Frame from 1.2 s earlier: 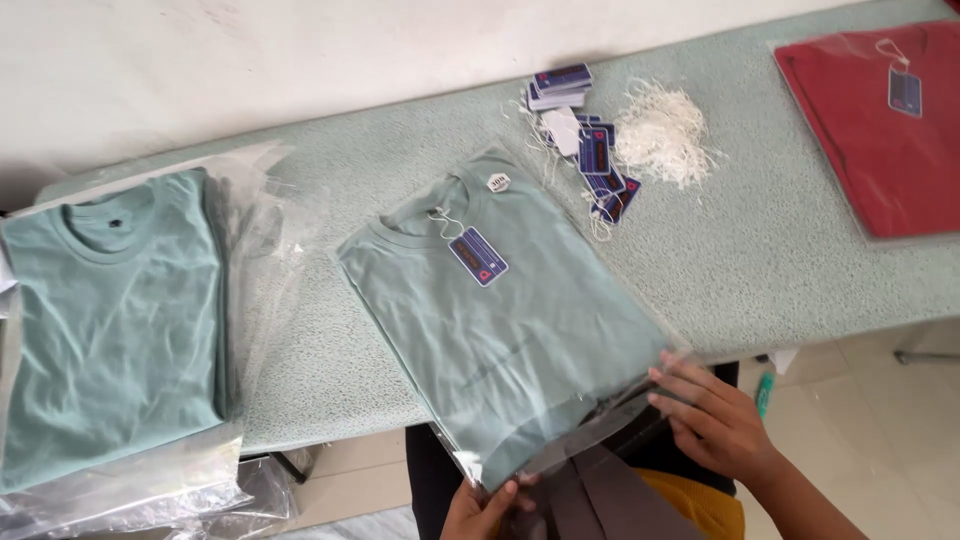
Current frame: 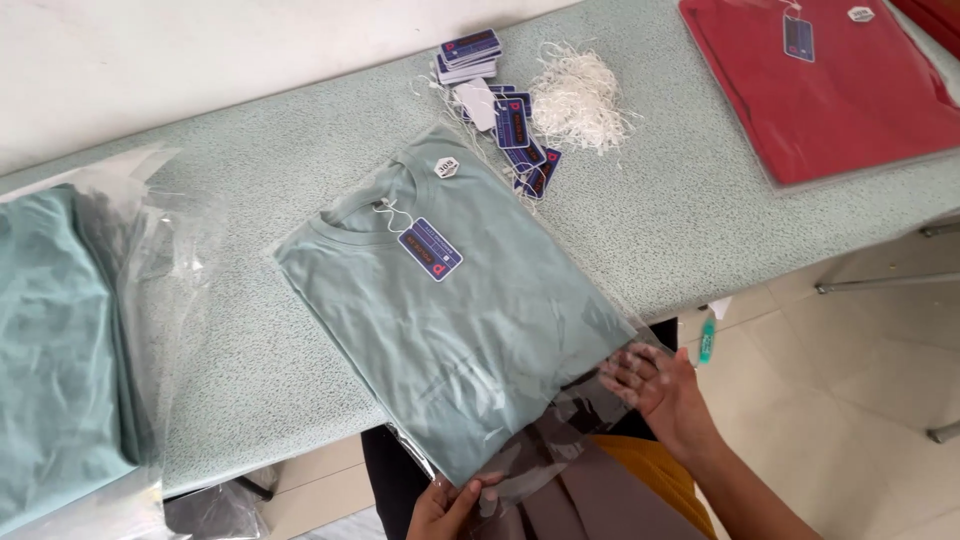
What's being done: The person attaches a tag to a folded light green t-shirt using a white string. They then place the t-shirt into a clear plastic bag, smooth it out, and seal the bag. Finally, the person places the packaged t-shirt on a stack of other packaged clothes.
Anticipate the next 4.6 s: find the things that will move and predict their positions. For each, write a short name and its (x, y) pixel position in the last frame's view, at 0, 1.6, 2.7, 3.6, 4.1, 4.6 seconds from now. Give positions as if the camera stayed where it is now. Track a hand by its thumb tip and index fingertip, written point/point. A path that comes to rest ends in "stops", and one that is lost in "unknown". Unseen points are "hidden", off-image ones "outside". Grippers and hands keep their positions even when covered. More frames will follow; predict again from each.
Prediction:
light green t-shirt in clear plastic bag: (458, 312) (357, 259) (389, 253) (374, 252) (387, 246) (387, 246)
left hand: (479, 482)/(487, 467) (500, 490)/(527, 476) (331, 432)/(328, 428) (326, 396)/(323, 418) (360, 406)/(335, 374) (253, 435)/(224, 415)
right hand: (685, 349)/(627, 349) (460, 321)/(437, 305) (556, 326)/(546, 318) (492, 296)/(472, 274) (409, 406)/(385, 351) (411, 407)/(383, 352)

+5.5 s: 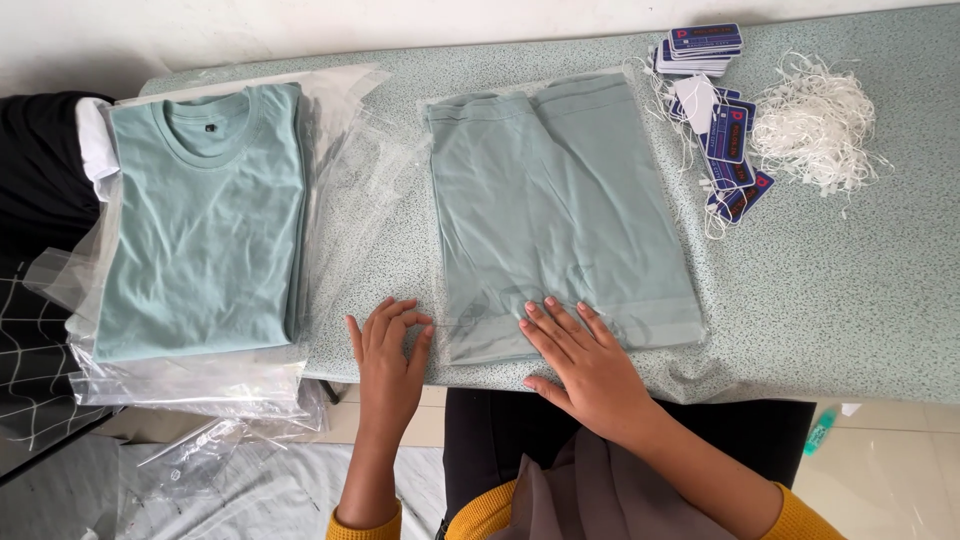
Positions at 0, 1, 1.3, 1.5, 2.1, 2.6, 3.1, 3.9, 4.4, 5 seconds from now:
left hand: (430, 327)/(429, 323) (428, 327)/(428, 327) (404, 325)/(405, 324) (426, 327)/(425, 323) (426, 330)/(432, 324) (422, 330)/(429, 331) (428, 327)/(429, 335) (428, 327)/(429, 338) (425, 332)/(427, 336) (427, 324)/(427, 329)
right hand: (524, 379)/(520, 323) (524, 380)/(521, 323) (525, 380)/(521, 323) (525, 381)/(521, 324) (520, 373)/(524, 329) (439, 329)/(436, 322) stops

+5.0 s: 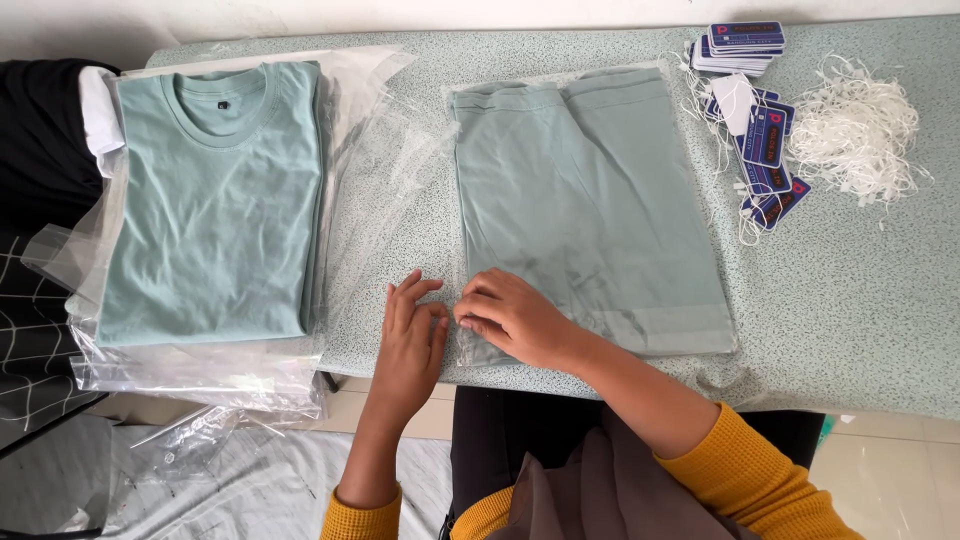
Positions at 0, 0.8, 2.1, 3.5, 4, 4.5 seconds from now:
light green t-shirt in clear plastic bag: (586, 213) (588, 225) (612, 280) hidden outside outside
left hand: (447, 318)/(447, 323) (335, 442)/(272, 439) (455, 431)/(463, 416) unknown
right hand: (462, 319)/(462, 323) (690, 337)/(672, 300) (555, 398)/(516, 367) unknown

